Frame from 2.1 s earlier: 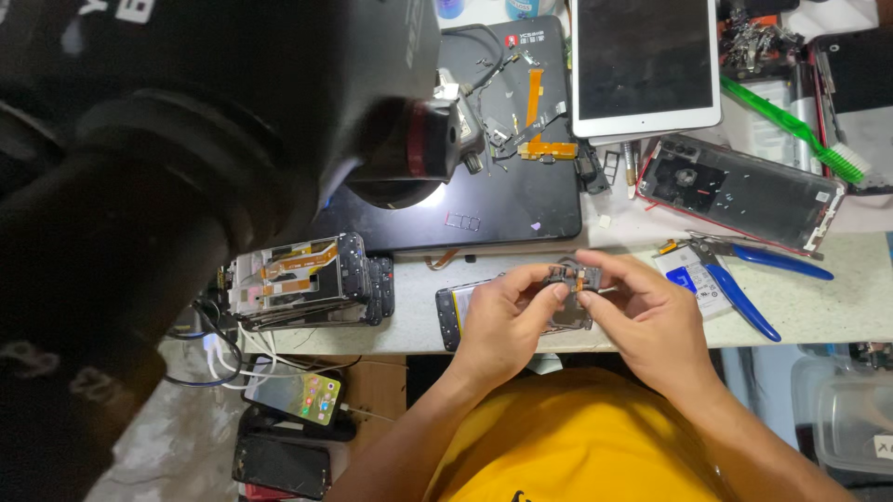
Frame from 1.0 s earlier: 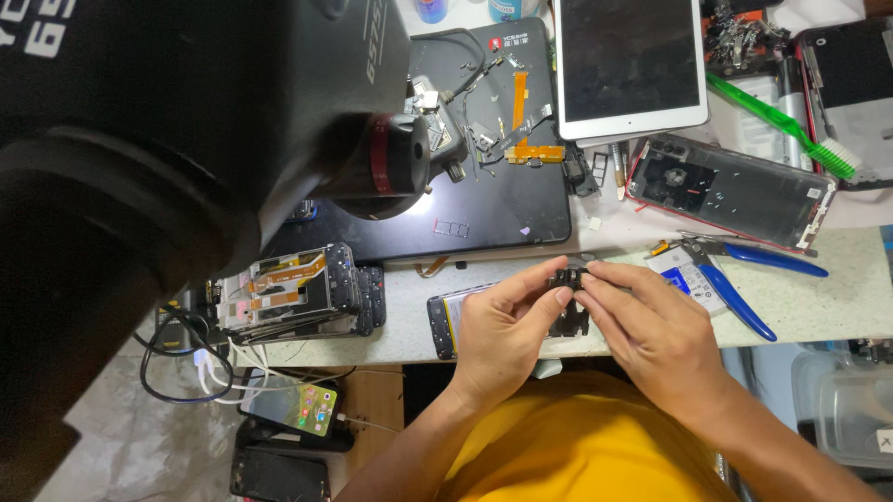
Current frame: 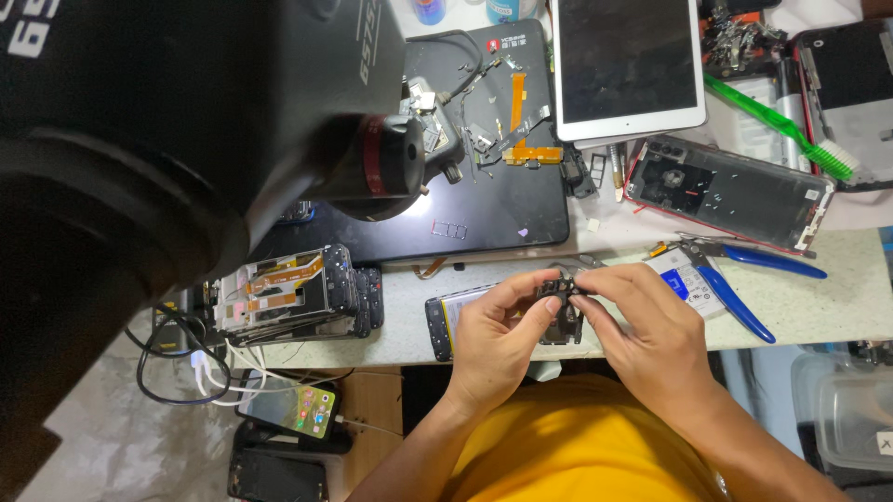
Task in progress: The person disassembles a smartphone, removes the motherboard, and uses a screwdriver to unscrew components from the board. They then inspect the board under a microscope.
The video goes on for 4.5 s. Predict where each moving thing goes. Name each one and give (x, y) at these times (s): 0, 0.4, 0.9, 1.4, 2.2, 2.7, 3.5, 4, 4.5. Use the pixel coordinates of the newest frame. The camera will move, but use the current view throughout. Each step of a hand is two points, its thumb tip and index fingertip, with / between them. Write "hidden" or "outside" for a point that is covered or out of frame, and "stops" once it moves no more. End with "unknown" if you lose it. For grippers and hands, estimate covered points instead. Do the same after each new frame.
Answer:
black plastic motherboard cover: (560, 297) (545, 302) (528, 302) (532, 299) (540, 296) (543, 299) (541, 301) (537, 302) (532, 302)
red-edged phone back cover: (728, 192) (728, 192) (728, 192) (728, 192) (720, 203) (707, 230) (791, 206) (717, 195) (676, 204)
left hand: (554, 304)/(556, 274) (530, 298)/(529, 270) (519, 294)/(516, 264) (525, 293)/(520, 262) (530, 294)/(527, 262) (537, 296)/(533, 264) (535, 297)/(531, 266) (533, 297)/(527, 266) (523, 294)/(518, 274)
right hand: (580, 303)/(584, 282) (584, 291)/(587, 275) (602, 283)/(600, 263) (656, 273)/(659, 261) (802, 243)/(810, 242) (757, 299)/(760, 290) (869, 276)/(872, 277) (775, 255)/(782, 246) (536, 203)/(543, 198)

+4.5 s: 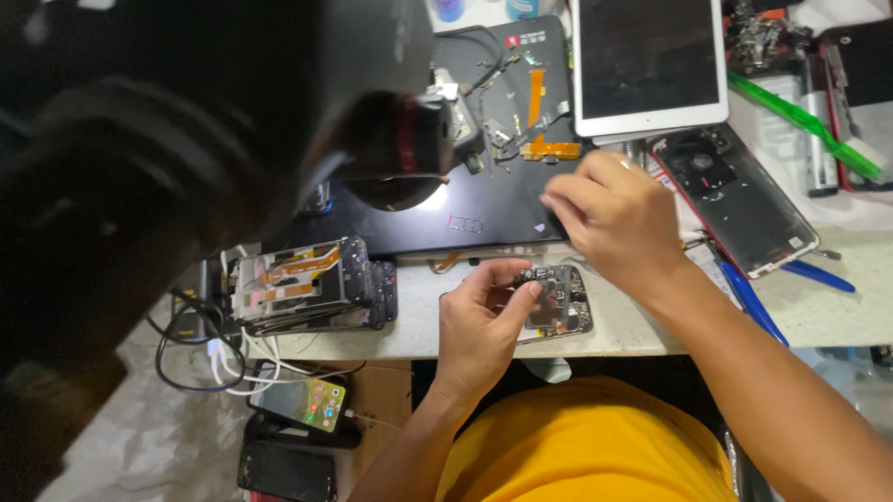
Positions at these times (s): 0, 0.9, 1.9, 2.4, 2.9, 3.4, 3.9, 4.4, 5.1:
black plastic motherboard cover: (543, 297) (561, 296) (681, 156) stops
left hand: (534, 288)/(529, 269) (536, 276)/(543, 260) (508, 304)/(503, 290) (527, 342)/(507, 283) (529, 340)/(505, 281) (532, 342)/(507, 289) stops
right hand: (549, 199)/(556, 194) (584, 312)/(585, 263) (694, 196)/(701, 194) (565, 323)/(565, 303) (563, 325)/(558, 307) (551, 329)/(551, 313) (545, 334)/(550, 322) stops

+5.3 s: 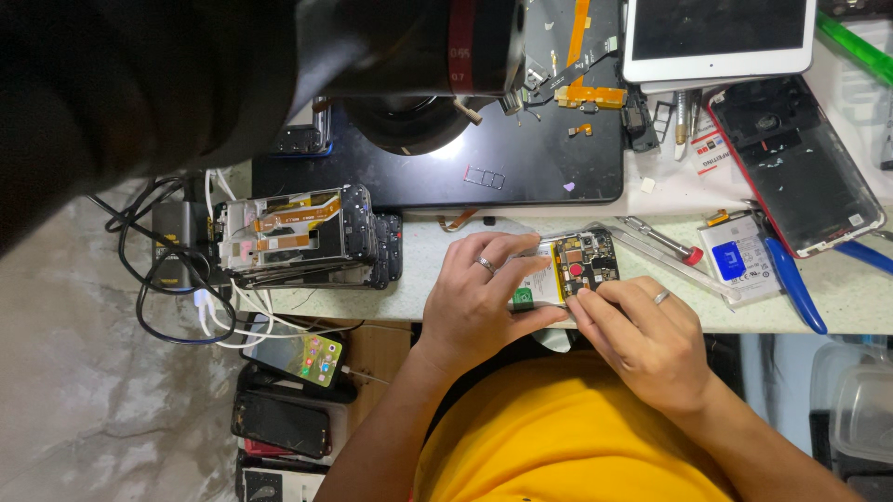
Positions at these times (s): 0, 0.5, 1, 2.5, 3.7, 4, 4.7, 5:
red fingerprint sensor with flex cable: (576, 271) (576, 271) (588, 270) (796, 148) stops
right hand: (576, 304)/(583, 293) (578, 303)/(585, 293) (592, 277)/(596, 252) (652, 259)/(649, 243) (593, 261)/(603, 258) (594, 262)/(606, 264) (602, 256)/(610, 256) (613, 237)/(623, 234)

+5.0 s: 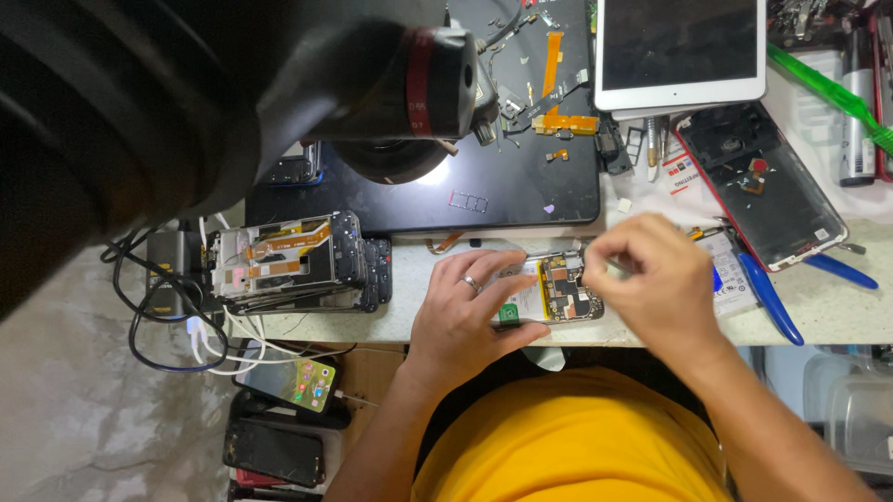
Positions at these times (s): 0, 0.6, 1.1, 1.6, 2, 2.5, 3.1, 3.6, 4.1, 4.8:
right hand: (594, 257)/(603, 253) (600, 181)/(602, 173) (593, 275)/(598, 264) (587, 271)/(600, 273) (588, 272)/(595, 272) (593, 269)/(603, 268) (610, 156)/(607, 142) (585, 316)/(577, 285) (568, 320)/(566, 301) (561, 310)/(566, 303)

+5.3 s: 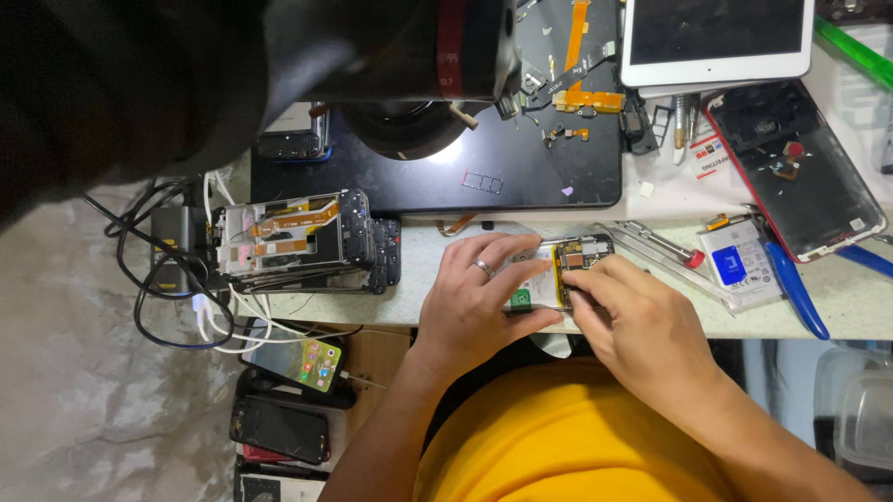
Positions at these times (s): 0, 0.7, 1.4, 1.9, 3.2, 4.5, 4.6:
metal tweezers: (670, 265) (670, 265) (642, 250) (623, 239) (671, 313) (663, 329) (663, 331)
left hand: (557, 317)/(543, 264) (557, 316)/(543, 265) (559, 317)/(543, 265) (556, 320)/(565, 260) (564, 321)/(578, 285) (567, 317)/(570, 287) (566, 317)/(571, 287)
right hand: (574, 300)/(570, 278) (569, 285)/(576, 276) (567, 262)/(570, 254) (647, 264)/(643, 244) (687, 331)/(695, 310) (676, 348)/(679, 320) (671, 351)/(678, 326)

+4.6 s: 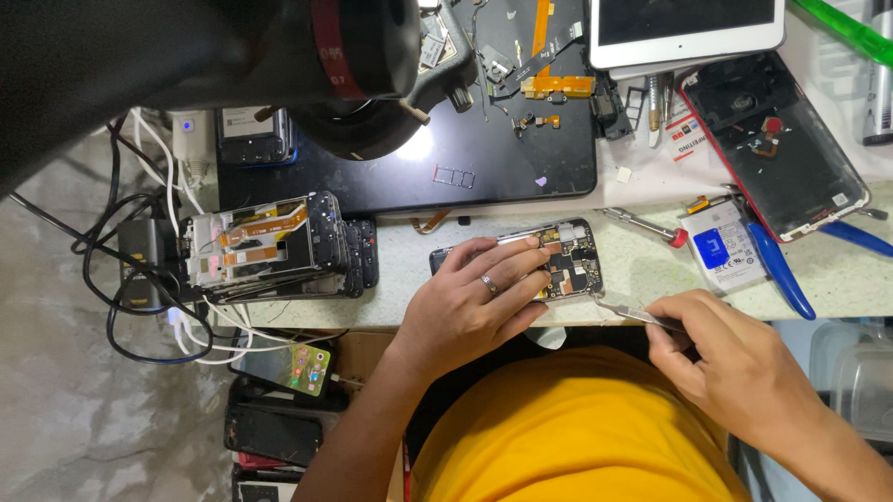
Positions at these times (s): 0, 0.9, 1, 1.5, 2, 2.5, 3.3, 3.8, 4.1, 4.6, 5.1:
metal tweezers: (645, 317) (630, 306) (627, 305) (622, 318) (581, 334) (657, 333) (644, 311) (639, 311) (638, 294) (636, 266) (625, 257)
right hand: (652, 337)/(658, 310) (644, 327)/(644, 300) (643, 331)/(642, 300) (632, 332)/(631, 310) (594, 349)/(597, 325) (672, 350)/(680, 322) (662, 332)/(657, 305) (660, 337)/(653, 306) (666, 319)/(661, 289) (626, 275)/(641, 257) (617, 267)/(629, 249)

